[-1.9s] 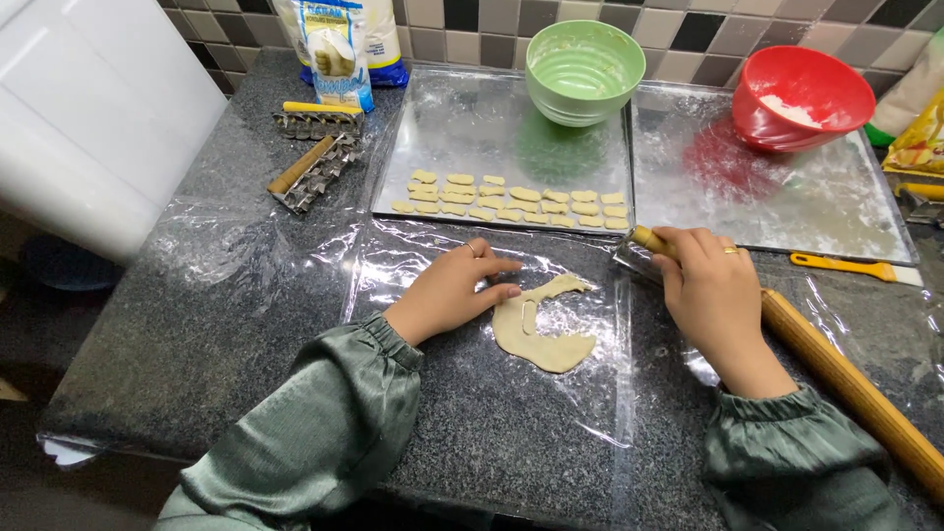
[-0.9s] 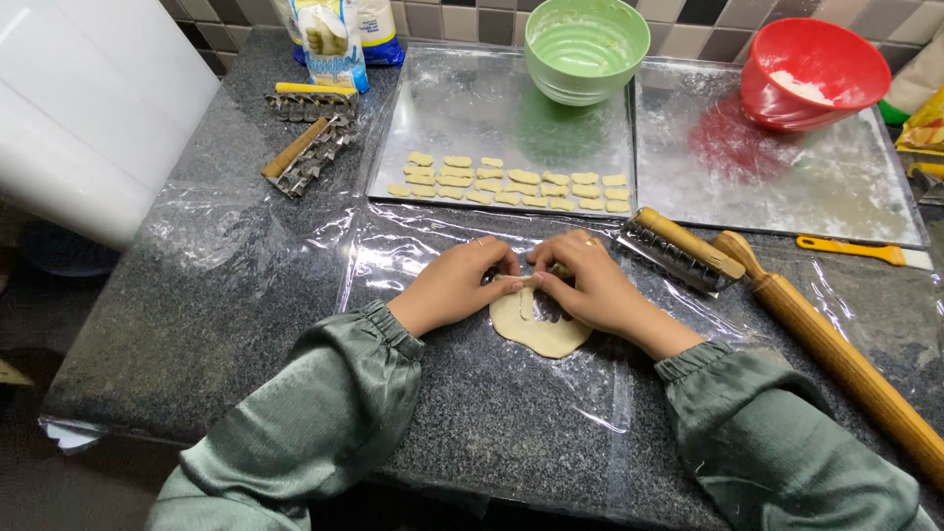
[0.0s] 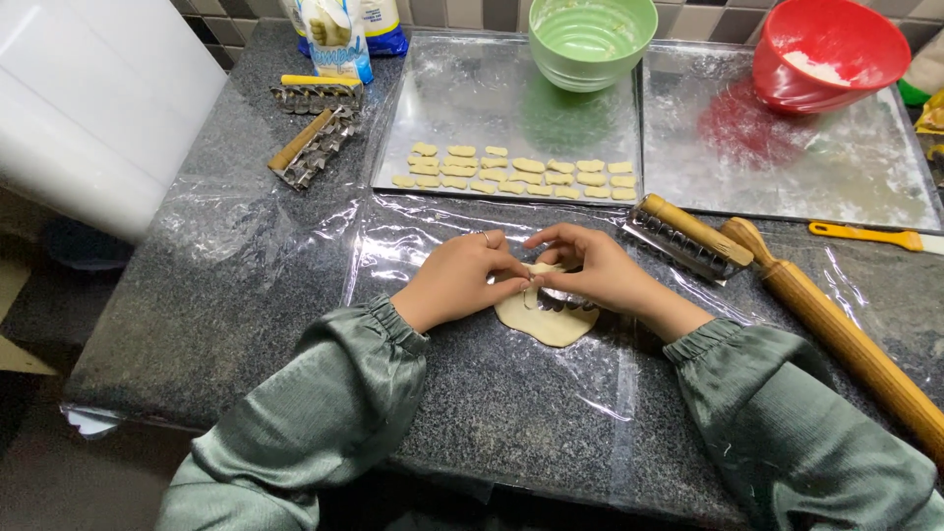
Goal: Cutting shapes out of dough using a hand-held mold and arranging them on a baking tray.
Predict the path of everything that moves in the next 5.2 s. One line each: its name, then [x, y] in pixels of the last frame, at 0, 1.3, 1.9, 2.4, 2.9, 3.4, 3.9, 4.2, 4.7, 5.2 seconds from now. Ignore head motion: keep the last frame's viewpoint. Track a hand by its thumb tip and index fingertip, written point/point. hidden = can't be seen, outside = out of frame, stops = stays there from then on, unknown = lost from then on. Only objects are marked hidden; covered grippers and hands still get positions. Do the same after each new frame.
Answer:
small cut dough piece: [531, 296] [531, 296] [531, 291] [535, 289] [542, 264] [534, 253] [521, 278] [516, 259] [511, 134] [516, 147]
left hand: [521, 288]/[517, 280] [523, 289]/[522, 283] [521, 286]/[523, 281] [514, 275]/[521, 268] [519, 279]/[526, 271] [527, 266]/[527, 262] [533, 299]/[522, 290] [516, 274]/[511, 260] [509, 270]/[514, 242] [506, 271]/[512, 249]
right hand: [540, 284]/[528, 244] [561, 282]/[547, 283] [533, 292]/[527, 251] [538, 291]/[529, 254] [553, 264]/[555, 227] [563, 271]/[544, 231] [533, 287]/[519, 257] [533, 261]/[531, 248] [514, 137]/[510, 125] [529, 145]/[526, 142]

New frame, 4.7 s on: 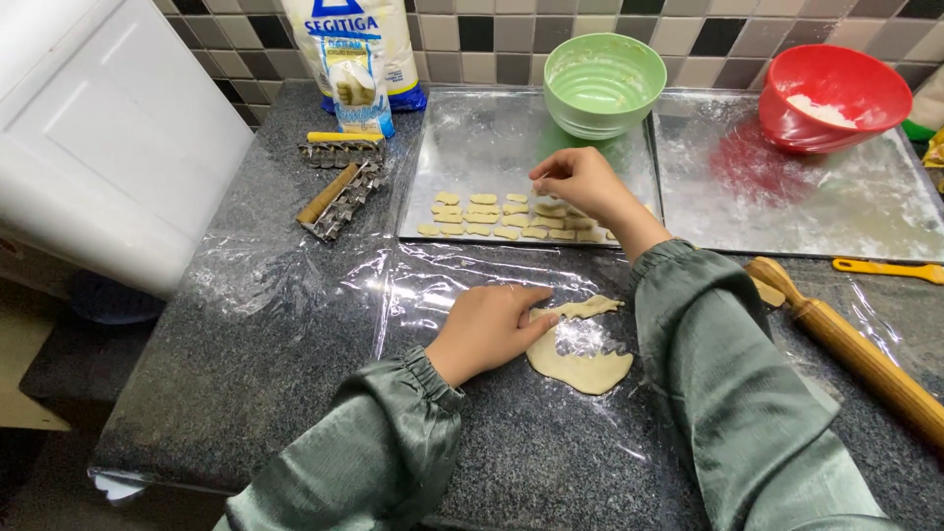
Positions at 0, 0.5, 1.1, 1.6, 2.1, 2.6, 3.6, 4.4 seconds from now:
wooden-handled metal dough mold: [767, 292] [767, 292] [767, 292] [767, 292] [683, 269] [588, 334] [568, 338] [659, 275]
left hand: [545, 324]/[547, 294] [542, 325]/[545, 301] [531, 318]/[548, 287] [533, 293]/[536, 286] [536, 307]/[539, 295] [540, 312]/[521, 314] [528, 306]/[527, 297] [529, 303]/[526, 307]
right hand: [538, 189]/[534, 178] [552, 196]/[548, 193] [557, 185]/[557, 186] [585, 275]/[581, 268] [683, 282]/[697, 234] [609, 326]/[604, 304] [585, 336]/[576, 317] [672, 278]/[681, 257]

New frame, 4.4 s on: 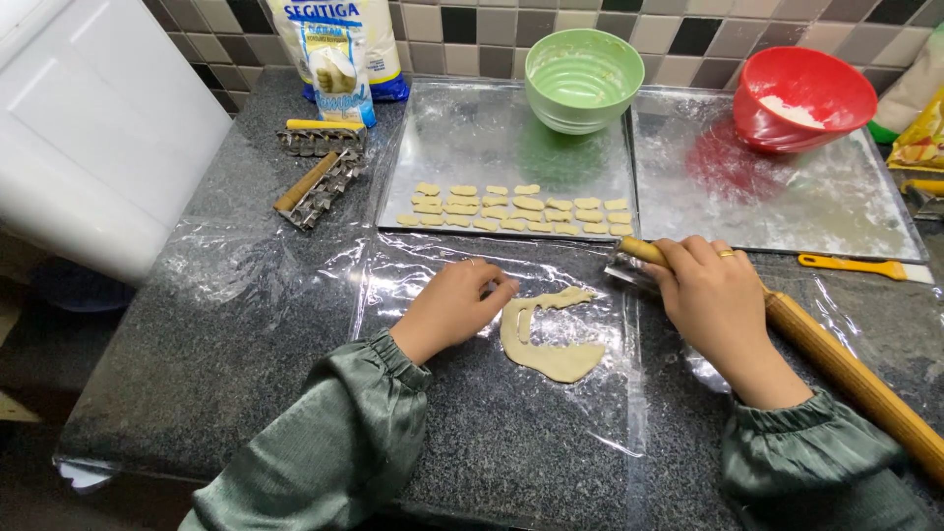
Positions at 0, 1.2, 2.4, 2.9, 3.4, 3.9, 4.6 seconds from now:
wooden-handled metal dough mold: [636, 261] [678, 274] stops
left hand: [507, 287]/[505, 293] [512, 310]/[502, 305] [516, 304]/[501, 302] [533, 327]/[523, 312] stops
right hand: [649, 264]/[657, 243] [546, 311]/[542, 308] [560, 311]/[544, 312] [559, 316]/[545, 313] [555, 313]/[541, 311] [558, 301]/[547, 301] [558, 308]/[545, 313]

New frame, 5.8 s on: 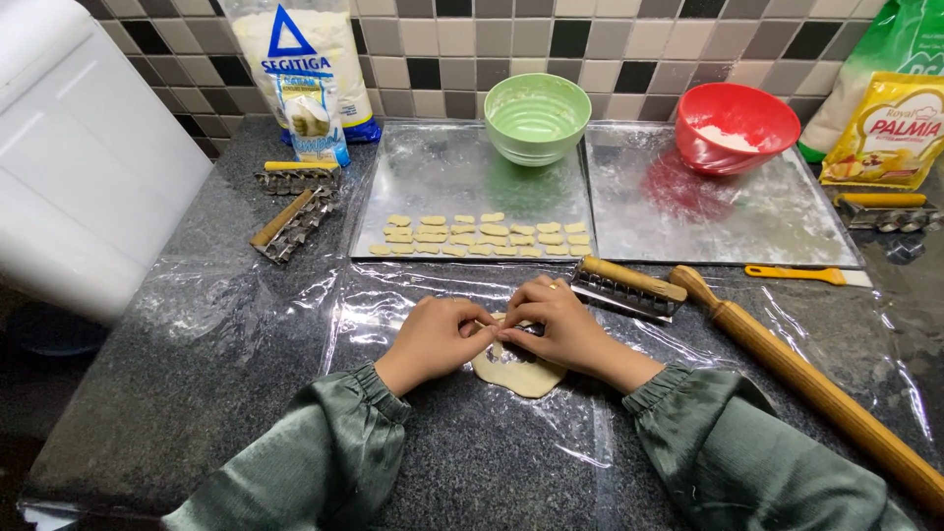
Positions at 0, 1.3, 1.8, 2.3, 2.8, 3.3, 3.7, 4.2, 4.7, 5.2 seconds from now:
small cut dough piece: [499, 342] [499, 349] [498, 349] [498, 346] [505, 349] [502, 357] [504, 352] [521, 329] [513, 338] [518, 342]
left hand: [489, 338]/[488, 333] [489, 344]/[489, 339] [491, 342]/[487, 336] [484, 334]/[492, 322] [470, 323]/[492, 311] [478, 298]/[489, 306] [486, 306]/[499, 310] [513, 349]/[511, 341] [508, 344]/[501, 336] [514, 345]/[512, 342]
right hand: [501, 337]/[508, 331] [509, 332]/[511, 326] [502, 342]/[506, 332] [502, 335]/[507, 331] [507, 338]/[505, 341] [500, 353]/[502, 344] [500, 357]/[495, 341] [536, 339]/[526, 311] [521, 351]/[519, 323] [522, 351]/[521, 337]

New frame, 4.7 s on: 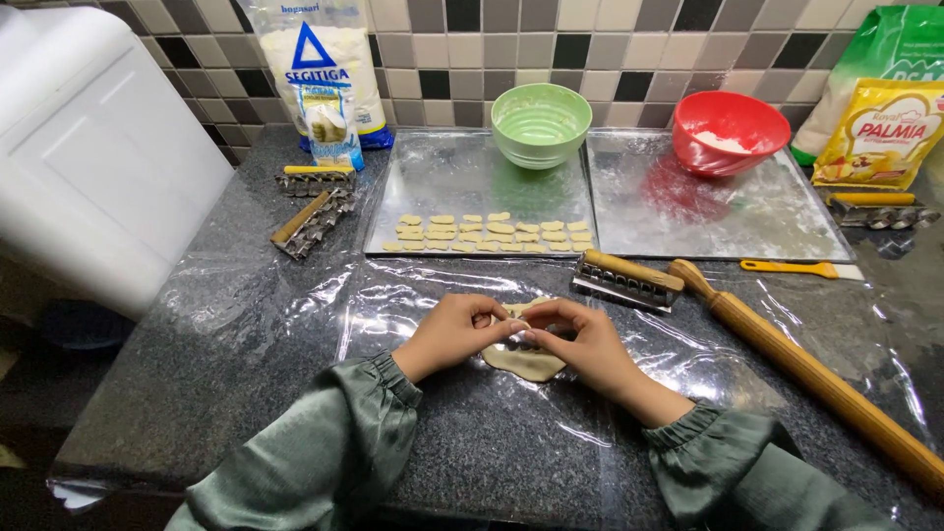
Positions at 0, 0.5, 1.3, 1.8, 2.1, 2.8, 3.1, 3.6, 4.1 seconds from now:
left hand: [513, 332]/[507, 326] [519, 333]/[517, 331] [519, 335]/[519, 332] [517, 334]/[517, 332] [522, 341]/[519, 325] [521, 320]/[530, 308] [523, 332]/[523, 321] stops
right hand: [526, 340]/[524, 313] [527, 340]/[525, 328] [524, 339]/[522, 327] [538, 323]/[529, 320] [533, 332]/[539, 302] [527, 336]/[532, 339] stops

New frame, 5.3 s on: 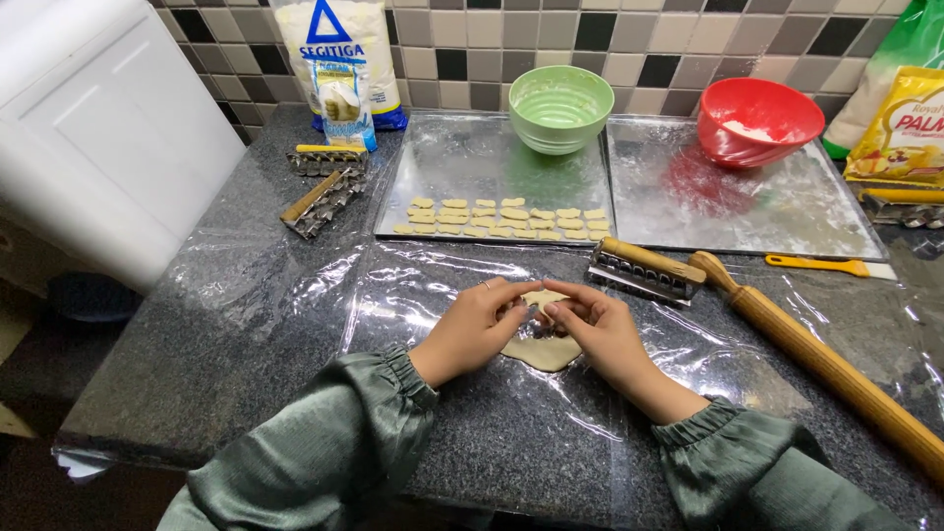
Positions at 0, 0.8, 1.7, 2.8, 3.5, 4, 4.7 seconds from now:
small cut dough piece: [541, 310] [542, 305] [533, 311] [533, 297] [533, 304] [525, 180] [533, 202]
left hand: [522, 312]/[539, 287] [527, 310]/[533, 302] [531, 322]/[531, 320] [526, 311]/[532, 301] [528, 318]/[538, 305] [496, 317]/[528, 296] [488, 338]/[476, 330]
right hand: [545, 309]/[545, 279] [536, 322]/[540, 284] [531, 327]/[530, 301] [554, 315]/[542, 275] [538, 312]/[539, 305] [536, 185]/[526, 171] [541, 198]/[534, 190]

